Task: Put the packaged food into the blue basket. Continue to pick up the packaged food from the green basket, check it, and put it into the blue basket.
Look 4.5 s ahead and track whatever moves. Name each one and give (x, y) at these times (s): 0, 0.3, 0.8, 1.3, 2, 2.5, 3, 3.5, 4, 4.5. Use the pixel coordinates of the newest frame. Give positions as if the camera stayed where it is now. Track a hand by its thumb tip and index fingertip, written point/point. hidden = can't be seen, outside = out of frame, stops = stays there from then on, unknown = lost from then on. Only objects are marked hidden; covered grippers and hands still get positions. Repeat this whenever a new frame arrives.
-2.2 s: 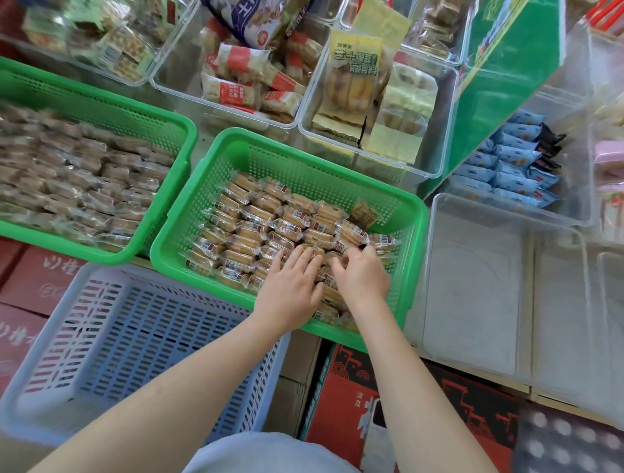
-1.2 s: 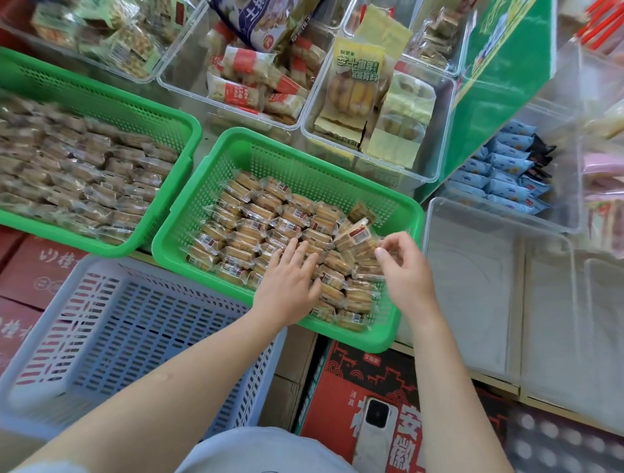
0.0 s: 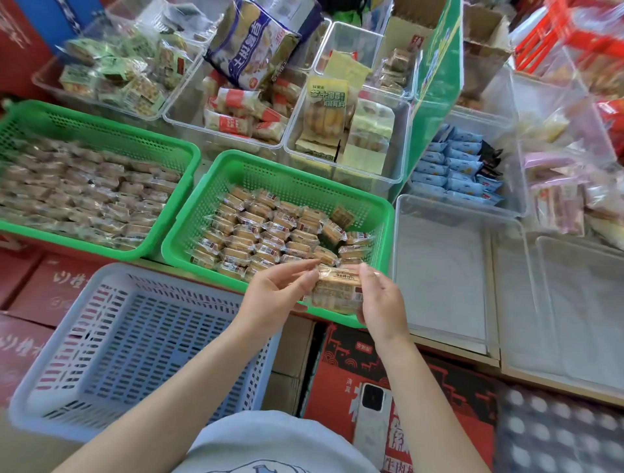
clear-wrapped biscuit packet: (337, 289) (342, 292) (338, 291) (328, 281) (330, 279) (331, 283) (279, 301) (235, 352) (226, 348) hidden
left hand: (314, 272)/(319, 260) (314, 278)/(317, 262) (304, 278)/(316, 271) (295, 284)/(303, 268) (313, 273)/(315, 268) (319, 274)/(318, 281) (265, 296)/(271, 302) (198, 339)/(204, 342) (200, 343)/(206, 347) (296, 280)/(291, 273)
right hand: (364, 261)/(341, 268) (363, 266)/(345, 280) (366, 258)/(343, 275) (358, 262)/(353, 266) (346, 266)/(345, 263) (349, 276)/(344, 268) (297, 283)/(292, 283) (249, 326)/(248, 332) (252, 337)/(245, 337) (325, 271)/(322, 276)

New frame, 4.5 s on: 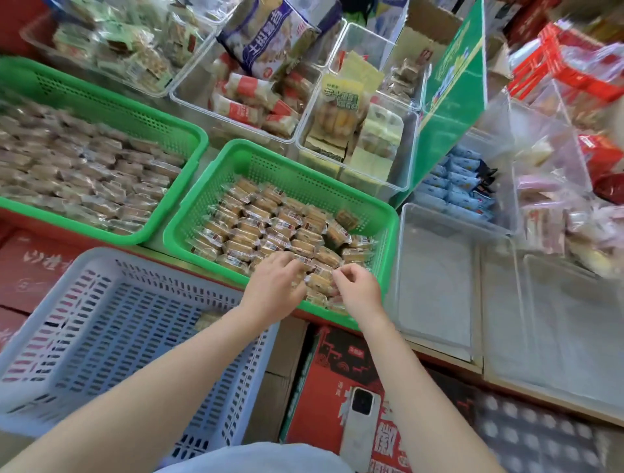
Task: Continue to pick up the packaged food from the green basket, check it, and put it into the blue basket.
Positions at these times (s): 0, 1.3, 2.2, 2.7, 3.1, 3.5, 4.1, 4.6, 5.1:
clear-wrapped biscuit packet: hidden (348, 246) (327, 322) (335, 321) (323, 307) (320, 285) (355, 223) (334, 232) hidden
left hand: (307, 279)/(299, 272) (328, 239)/(328, 239) (303, 308)/(307, 311) (308, 308)/(300, 301) (320, 312)/(316, 298) (303, 256)/(316, 280) (329, 241)/(329, 214) (323, 245)/(324, 220) (339, 242)/(334, 229)
right hand: (336, 272)/(332, 277) (357, 254)/(360, 249) (364, 298)/(359, 309) (365, 306)/(347, 307) (353, 302)/(337, 302) (335, 279)/(321, 276) (360, 232)/(367, 222) (335, 242)/(342, 236) (345, 227)/(352, 219)

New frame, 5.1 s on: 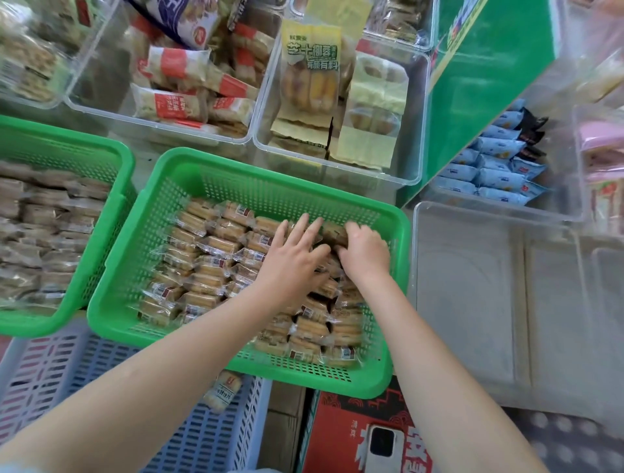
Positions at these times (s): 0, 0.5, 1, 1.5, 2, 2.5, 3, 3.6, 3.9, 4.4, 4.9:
clear-wrapped biscuit packet: (335, 234) (365, 253) (330, 370) (326, 436) (298, 435) (315, 406) (302, 335) (332, 243) (323, 253) (327, 258) (327, 258)
left hand: (330, 270)/(323, 249) (314, 248)/(318, 244) (298, 386)/(328, 359) outside/(297, 458) outside/(261, 397) (293, 471)/(315, 416) (289, 347)/(290, 333) (270, 332)/(264, 296) (269, 332)/(265, 296) (248, 367)/(243, 343) (233, 395)/(231, 346)
right hand: (338, 243)/(347, 230) (372, 266)/(373, 261) (377, 353)/(362, 381) (367, 420)/(351, 448) (353, 452)/(341, 472) (353, 399)/(352, 392) (313, 353)/(313, 345) (337, 253)/(340, 237) (329, 259)/(334, 236) (289, 342)/(287, 340) (292, 345)/(290, 353)

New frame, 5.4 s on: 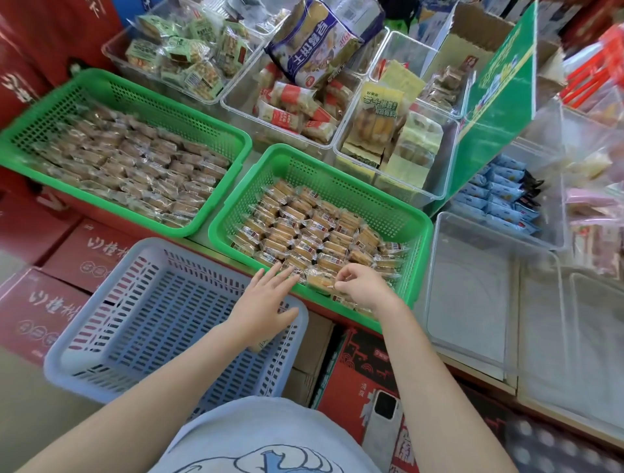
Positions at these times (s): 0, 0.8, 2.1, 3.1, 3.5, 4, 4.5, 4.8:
clear-wrapped biscuit packet: (321, 279) (342, 304) (321, 332) (339, 319) (325, 290) (328, 270) (323, 271) (316, 273)
left hand: (301, 304)/(301, 266) (324, 291)/(334, 285) (319, 325)/(317, 302) (325, 327)/(326, 283) (306, 281)/(305, 276) (313, 265)/(310, 263) (299, 291)/(302, 270) (298, 292)/(304, 268)
right hand: (340, 285)/(337, 284) (373, 281)/(370, 295) (342, 317)/(328, 319) (353, 300)/(341, 299) (342, 287)/(333, 288) (342, 275)/(343, 276) (324, 269)/(339, 276) (309, 274)/(326, 278)

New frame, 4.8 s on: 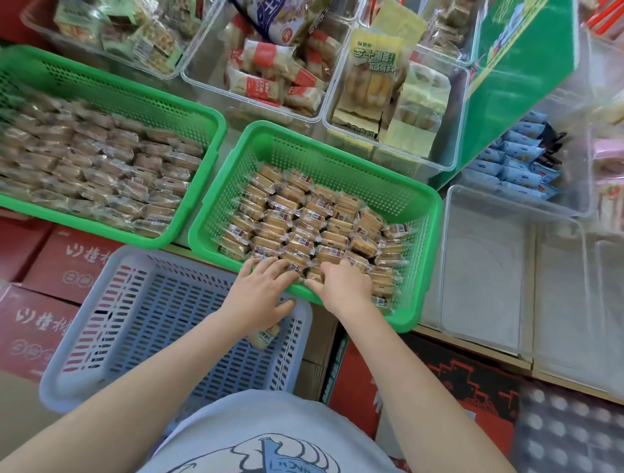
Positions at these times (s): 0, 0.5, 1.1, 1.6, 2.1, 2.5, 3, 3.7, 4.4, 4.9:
clear-wrapped biscuit packet: (315, 275) (321, 276) (321, 286) (321, 286) hidden hidden hidden hidden hidden hidden
clear-wrapped biscuit packet: hidden (329, 260) (330, 272) (349, 251) (331, 315) (339, 344) (331, 348) (324, 329) (328, 284) (331, 266)
left hand: (297, 296)/(302, 266) (313, 300)/(316, 271) (308, 299)/(315, 274) (325, 290)/(314, 257) (316, 304)/(327, 289) (311, 330)/(321, 322) (310, 325)/(312, 302) (304, 319)/(310, 298) (318, 273)/(315, 263) (308, 275)/(304, 257)
right hand: (307, 275)/(327, 275) (334, 268)/(342, 268) (355, 275)/(353, 274) (384, 260)/(382, 263) (364, 290)/(361, 306) (376, 308)/(366, 319) (364, 321)/(363, 330) (344, 320)/(350, 320) (338, 285)/(348, 289) (328, 262)/(346, 271)

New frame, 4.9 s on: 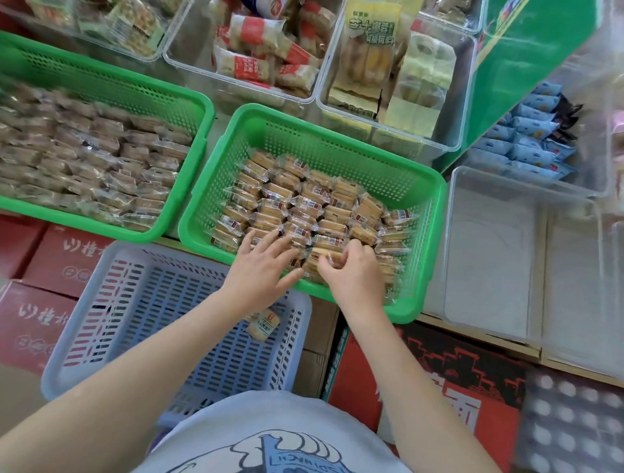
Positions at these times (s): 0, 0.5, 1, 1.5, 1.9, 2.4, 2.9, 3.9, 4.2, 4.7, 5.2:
clear-wrapped biscuit packet: (329, 243) (329, 243) (326, 244) (328, 241) (335, 227) (358, 233) (333, 285) (338, 302) (339, 298) (332, 286) (324, 279)
left hand: (304, 267)/(301, 248) (303, 264)/(293, 239) (324, 271)/(321, 247) (325, 268)/(320, 250) (322, 268)/(318, 251) (335, 252)/(331, 225) (302, 272)/(321, 264) (300, 300)/(305, 290) (305, 297)/(303, 283) (303, 287)/(303, 294) (300, 267)/(293, 276)
right hand: (325, 253)/(344, 261) (314, 250)/(337, 248) (344, 241)/(343, 242) (345, 236)/(344, 242) (354, 222)/(353, 229) (388, 245)/(385, 244) (363, 271)/(366, 278) (374, 285)/(359, 277) (369, 287)/(366, 292) (363, 281)/(351, 290) (338, 296)/(348, 288)

